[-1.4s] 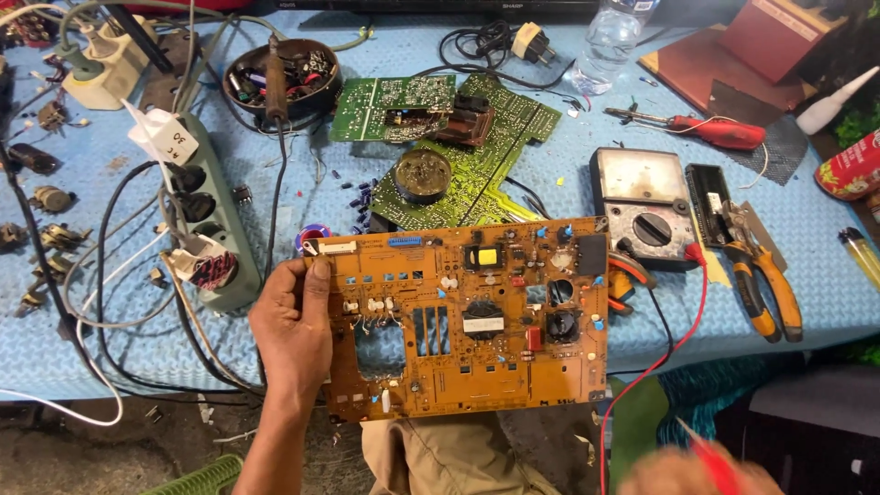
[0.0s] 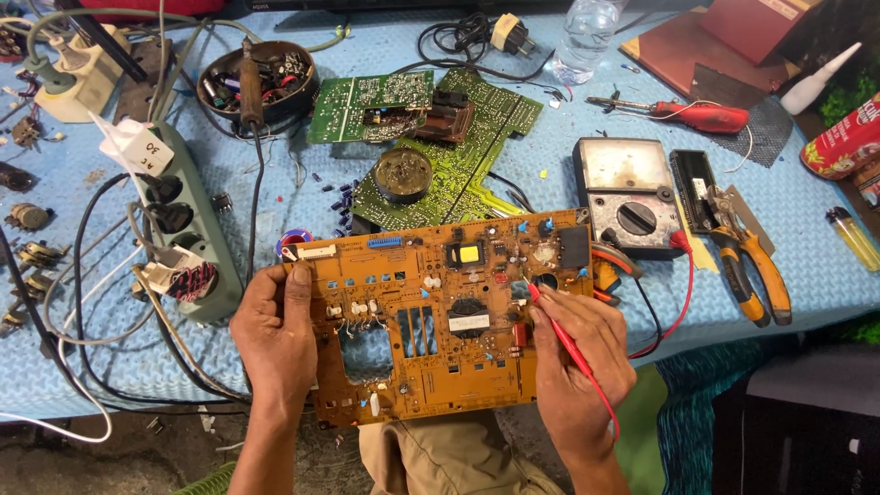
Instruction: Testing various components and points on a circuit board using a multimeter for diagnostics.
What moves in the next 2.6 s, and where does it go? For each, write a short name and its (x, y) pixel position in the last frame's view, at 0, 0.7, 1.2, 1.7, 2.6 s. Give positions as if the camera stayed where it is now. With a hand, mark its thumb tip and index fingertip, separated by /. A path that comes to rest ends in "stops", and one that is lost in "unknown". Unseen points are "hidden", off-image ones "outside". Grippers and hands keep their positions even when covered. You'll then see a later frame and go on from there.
orange-brown circuit board: (440, 319) (441, 318) (445, 335) (487, 395) (483, 398)
red multimeter probe: (561, 334) (576, 375) (601, 455) hidden hidden
left hand: (299, 272)/(309, 285) (292, 277)/(307, 294) (291, 282)/(307, 302) (290, 326)/(302, 343) (301, 342)/(318, 332)
right hand: (534, 313)/(540, 302) (551, 363)/(560, 350) (569, 442)/(586, 456) (626, 455)/(620, 442) (647, 409)/(650, 389)

